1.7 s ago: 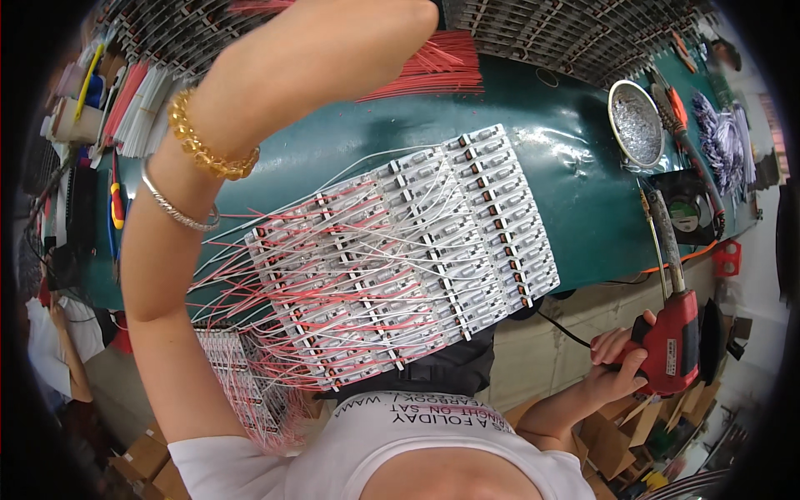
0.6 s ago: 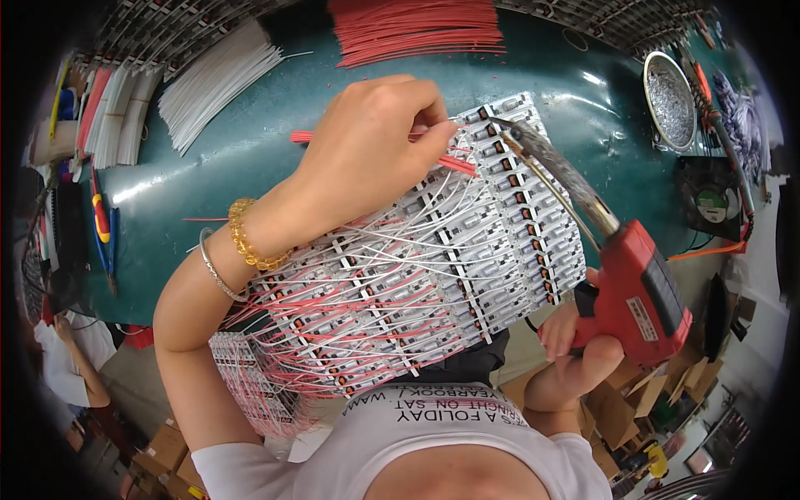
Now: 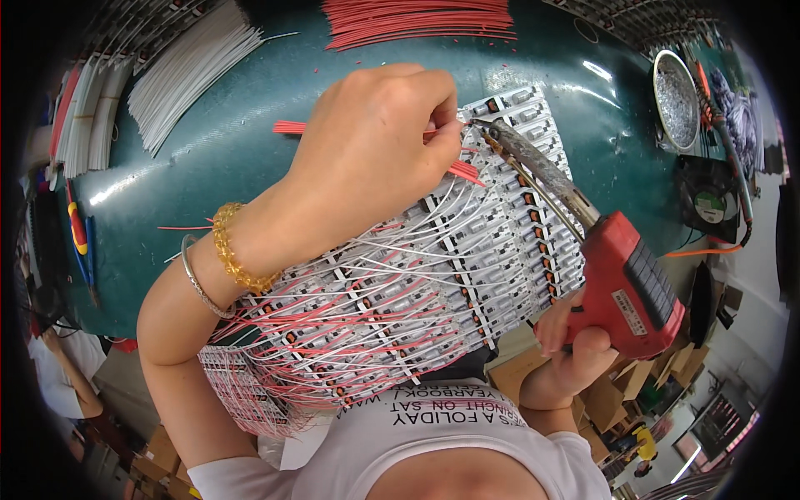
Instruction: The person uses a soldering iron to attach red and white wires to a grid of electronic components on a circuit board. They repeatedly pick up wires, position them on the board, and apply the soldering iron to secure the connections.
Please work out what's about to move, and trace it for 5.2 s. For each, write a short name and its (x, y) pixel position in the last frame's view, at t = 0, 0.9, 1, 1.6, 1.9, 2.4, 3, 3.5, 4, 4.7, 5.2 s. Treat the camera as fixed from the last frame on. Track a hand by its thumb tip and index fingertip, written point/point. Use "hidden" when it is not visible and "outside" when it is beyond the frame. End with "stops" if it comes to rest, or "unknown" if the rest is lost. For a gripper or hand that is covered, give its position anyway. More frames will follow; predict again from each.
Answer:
red soldering gun: (612, 245) (633, 279) (632, 279) (609, 264) (613, 274) (604, 266) (630, 285) (616, 281) (623, 289) (619, 295) (623, 305)
small bunch of red wires: (379, 146) (380, 157) (378, 158) (381, 158) (380, 159) (382, 159) (391, 166) (389, 165) (388, 164) (396, 177) (394, 178)
left hand: (447, 124)/(431, 118) (451, 146)/(445, 141) (453, 146)/(445, 142) (452, 143)/(445, 139) (451, 144)/(446, 140) (451, 143)/(443, 139) (464, 161)/(454, 153) (463, 158)/(457, 158) (464, 158)/(458, 155) (471, 178)/(465, 176) (470, 176)/(463, 174)
right hand: (603, 340)/(576, 284) (613, 368)/(588, 276) (612, 367)/(587, 276) (591, 353)/(575, 289) (579, 362)/(578, 288) (584, 356)/(574, 282) (615, 369)/(587, 284) (607, 369)/(575, 301) (604, 373)/(581, 294) (607, 380)/(578, 307) (597, 385)/(585, 311)

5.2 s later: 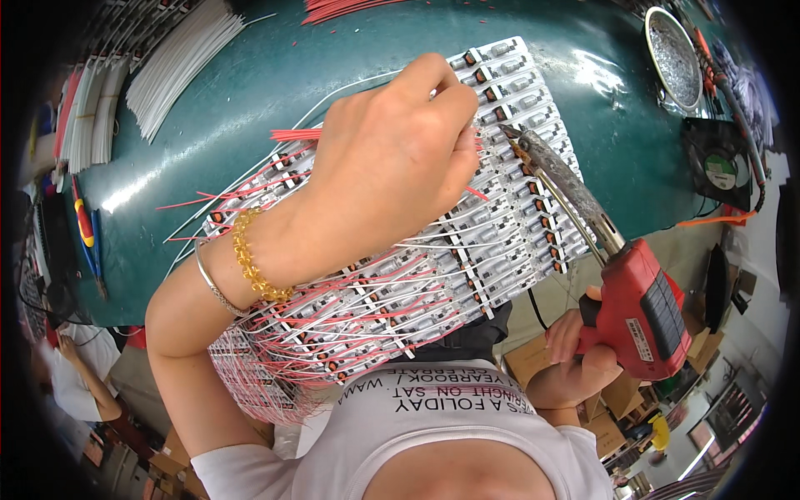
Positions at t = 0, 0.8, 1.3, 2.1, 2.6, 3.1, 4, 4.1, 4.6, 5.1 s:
red soldering gun: (634, 271) (615, 269) (623, 271) (633, 283) (622, 277) (630, 287) (625, 294) (625, 294) (629, 295) (623, 292)
small bunch of red wires: (378, 139) (377, 139) (380, 138) (392, 152) (390, 147) (390, 149) (392, 168) stops
left hand: (456, 133)/(448, 130) (455, 129)/(447, 126) (456, 130)/(448, 127) (459, 141)/(458, 134) (464, 149)/(462, 143) (466, 150)/(462, 141) (467, 167)/(464, 159) (466, 166)/(463, 161) (464, 170)/(456, 161) (470, 169)/(460, 162)
right hand: (607, 359)/(594, 281) (597, 349)/(581, 287) (602, 360)/(588, 275) (613, 364)/(597, 277) (606, 361)/(581, 297) (606, 373)/(589, 289) (608, 371)/(589, 298) (606, 370)/(588, 304) (612, 374)/(592, 292) (607, 373)/(587, 305)

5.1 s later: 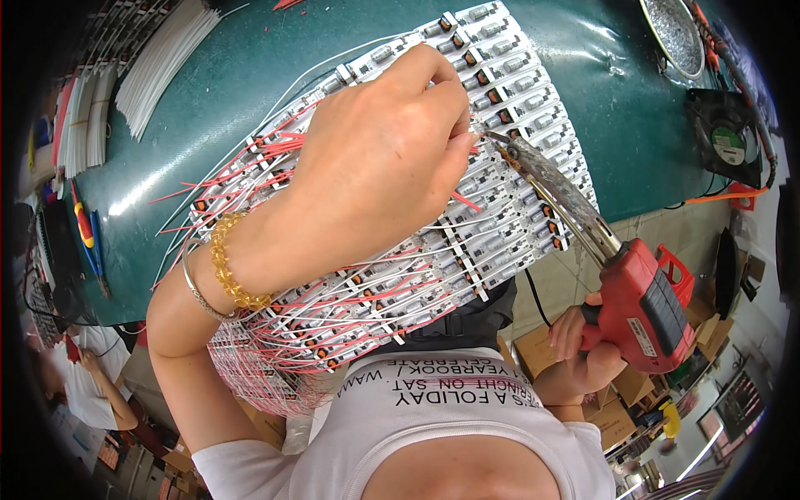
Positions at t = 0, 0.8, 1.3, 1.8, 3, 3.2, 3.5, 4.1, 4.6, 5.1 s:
red soldering gun: (631, 271) (622, 277) (670, 276) (673, 260) (646, 246) (652, 249) (662, 259) (645, 298) (630, 303) (633, 307)
small bunch of red wires: (371, 145) (376, 145) (371, 141) (381, 139) (351, 97) (282, 124) (118, 168) (340, 172) (435, 136) (428, 138)
left hand: (454, 139)/(441, 132) (455, 138)/(442, 133) (456, 135)/(440, 133) (486, 133)/(461, 124) (428, 87)/(419, 79) (345, 92)/(341, 82) (131, 147)/(149, 129) (396, 144)/(390, 140) (475, 148)/(458, 135) (465, 149)/(454, 136)
right hand: (614, 362)/(593, 286) (598, 362)/(592, 281) (658, 360)/(623, 274) (677, 304)/(637, 275) (657, 280)/(621, 262) (656, 287)/(621, 261) (663, 314)/(616, 266) (624, 373)/(593, 305) (594, 379)/(585, 297) (600, 383)/(590, 297)

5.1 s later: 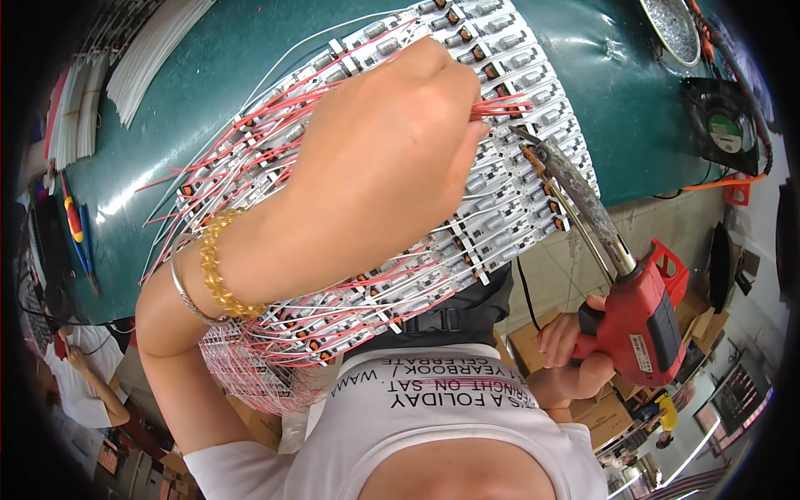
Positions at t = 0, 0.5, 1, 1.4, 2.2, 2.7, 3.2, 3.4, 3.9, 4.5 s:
red soldering gun: (636, 291) (626, 282) (633, 294) (645, 300) (640, 284) (642, 281) (646, 290) (643, 307) (622, 294) (621, 303)
small bunch of red wires: (425, 115) (436, 125) (433, 125) (455, 106) (276, 62) (250, 240) (318, 193) (432, 135) (436, 142) (438, 143)
left hand: (463, 126)/(452, 113) (460, 133)/(459, 123) (462, 134)/(459, 121) (485, 107)/(481, 97) (340, 6)/(386, 12) (262, 231)/(300, 217) (352, 169)/(352, 162) (457, 147)/(445, 131) (460, 152)/(453, 139) (469, 152)/(459, 139)
right hand: (605, 370)/(591, 283) (584, 365)/(582, 290) (592, 376)/(585, 292) (612, 377)/(598, 293) (621, 361)/(599, 283) (622, 353)/(602, 277) (621, 369)/(598, 286) (612, 381)/(598, 294) (592, 374)/(576, 308) (582, 378)/(581, 295)

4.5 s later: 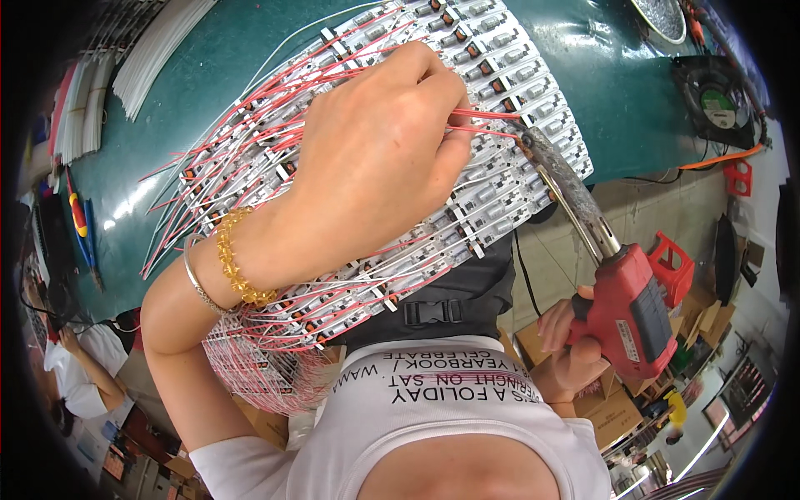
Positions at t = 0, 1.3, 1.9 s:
red soldering gun: (624, 278) (624, 287) (626, 308)
small bunch of red wires: (422, 120) (413, 138) (428, 164)
left hand: (454, 127)/(443, 115) (473, 139)/(458, 142) (487, 167)/(476, 174)
right hand: (588, 358)/(582, 274) (595, 366)/(586, 281) (600, 380)/(589, 297)

